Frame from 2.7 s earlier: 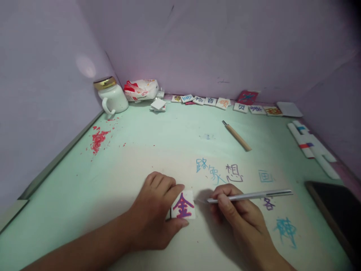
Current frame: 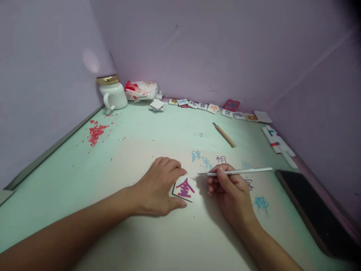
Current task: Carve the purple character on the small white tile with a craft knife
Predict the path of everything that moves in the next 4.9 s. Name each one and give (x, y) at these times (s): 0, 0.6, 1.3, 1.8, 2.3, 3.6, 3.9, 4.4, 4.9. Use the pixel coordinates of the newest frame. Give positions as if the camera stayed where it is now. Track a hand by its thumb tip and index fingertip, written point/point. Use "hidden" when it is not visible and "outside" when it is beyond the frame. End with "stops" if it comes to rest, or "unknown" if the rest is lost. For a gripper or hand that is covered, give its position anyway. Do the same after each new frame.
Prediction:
silver craft knife: (235, 172) (225, 176) (229, 182) (228, 186) (229, 185) (226, 181) (226, 183) (224, 183) (229, 185)
left hand: (184, 207)/(189, 179) (184, 202)/(187, 181) stops
right hand: (217, 167)/(213, 175) (205, 174)/(203, 186) (203, 181)/(200, 189) (199, 184)/(198, 192) (200, 183)/(198, 192) (201, 180)/(199, 192) (200, 181)/(199, 192) (200, 180)/(200, 194) (202, 176)/(198, 176)

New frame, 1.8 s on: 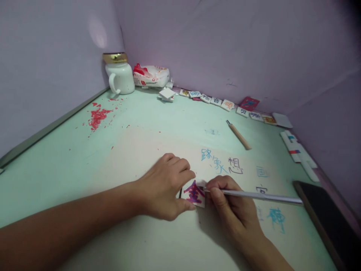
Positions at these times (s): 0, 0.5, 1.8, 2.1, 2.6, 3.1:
silver craft knife: (249, 195) (250, 193) (247, 189) (247, 191) (244, 190) (248, 193)
right hand: (212, 188)/(209, 196) (212, 186)/(209, 196) (214, 183)/(210, 196) (213, 183)/(210, 196) (213, 183)/(211, 199) (215, 178)/(209, 178)

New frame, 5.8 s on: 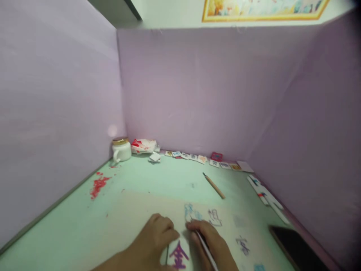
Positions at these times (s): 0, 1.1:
silver craft knife: (205, 247) (197, 258)

